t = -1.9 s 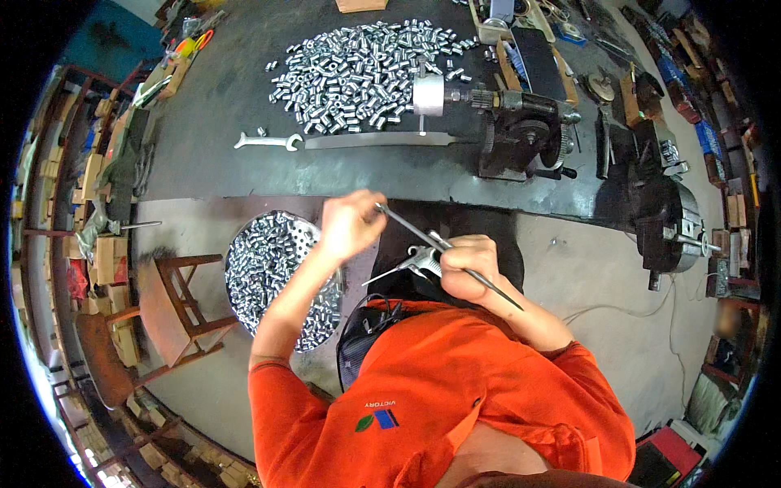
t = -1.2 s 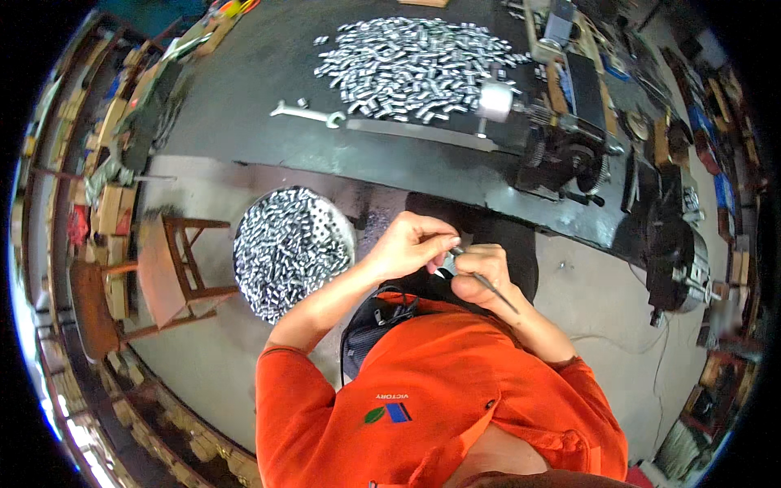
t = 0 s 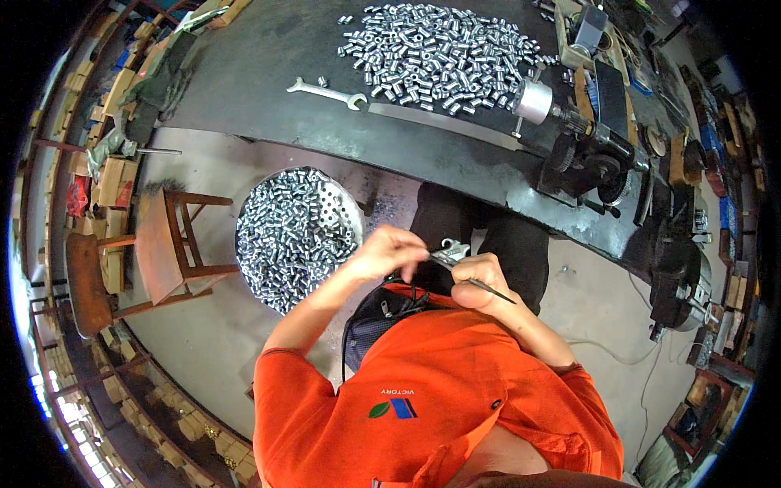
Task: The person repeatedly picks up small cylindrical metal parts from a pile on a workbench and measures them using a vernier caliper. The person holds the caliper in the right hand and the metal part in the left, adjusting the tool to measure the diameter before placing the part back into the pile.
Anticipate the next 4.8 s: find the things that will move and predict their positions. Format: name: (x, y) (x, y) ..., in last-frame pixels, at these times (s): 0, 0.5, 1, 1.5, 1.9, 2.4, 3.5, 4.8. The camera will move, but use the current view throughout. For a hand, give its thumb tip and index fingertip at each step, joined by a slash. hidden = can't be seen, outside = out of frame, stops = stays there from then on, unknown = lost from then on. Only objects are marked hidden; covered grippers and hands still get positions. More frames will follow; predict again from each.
thin round metal file: (469, 279) (469, 278) (457, 279) (460, 283) (460, 281) (466, 279) (500, 259) (497, 268)
small cylindrical metal part: hidden hidden (382, 226) (427, 253) (431, 252) (439, 252) (437, 194) (452, 243)
left hand: (420, 250)/(420, 255) (341, 205)/(333, 200) (382, 234)/(380, 218) (422, 242)/(429, 249) (430, 258)/(437, 248) (434, 248)/(439, 243) (434, 197)/(438, 184) (448, 230)/(450, 239)
right hand: (458, 287)/(474, 283) (461, 287)/(477, 287) (448, 289)/(466, 286) (448, 296)/(462, 289) (446, 293)/(461, 290) (448, 287)/(464, 284) (489, 272)/(507, 275) (475, 276)/(492, 274)

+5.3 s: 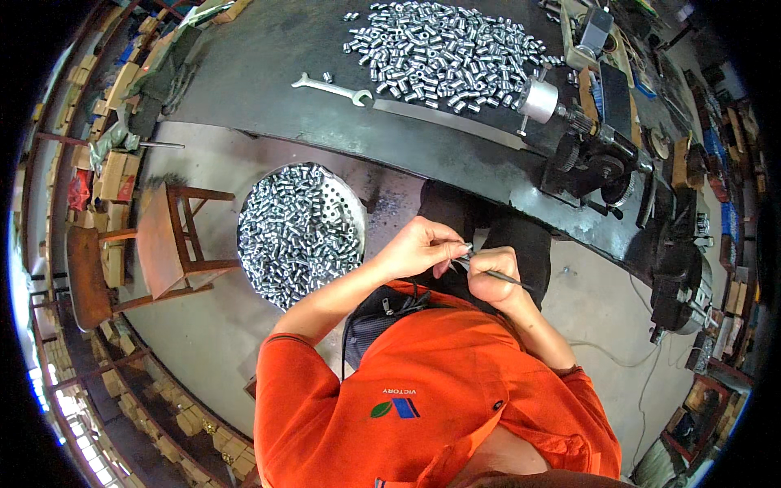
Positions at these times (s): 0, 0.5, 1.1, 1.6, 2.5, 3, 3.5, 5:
thin round metal file: (488, 272) (480, 268) (475, 273) (469, 277) (473, 276) (504, 280) (481, 267) (486, 270)
small cylindrical metal part: hidden (335, 203) (357, 201) (432, 247) (444, 245) (414, 214) (441, 227) (462, 256)
left hand: (463, 248)/(462, 256) (337, 209)/(335, 203) (358, 208)/(361, 199) (434, 257)/(442, 243) (443, 250)/(451, 240) (414, 223)/(421, 210) (438, 233)/(445, 222) (461, 245)/(465, 248)
right hand: (474, 277)/(489, 276) (475, 278)/(489, 280) (466, 284)/(481, 284) (456, 287)/(473, 284) (457, 280)/(474, 280) (489, 295)/(511, 290) (457, 273)/(480, 268) (471, 273)/(482, 277)

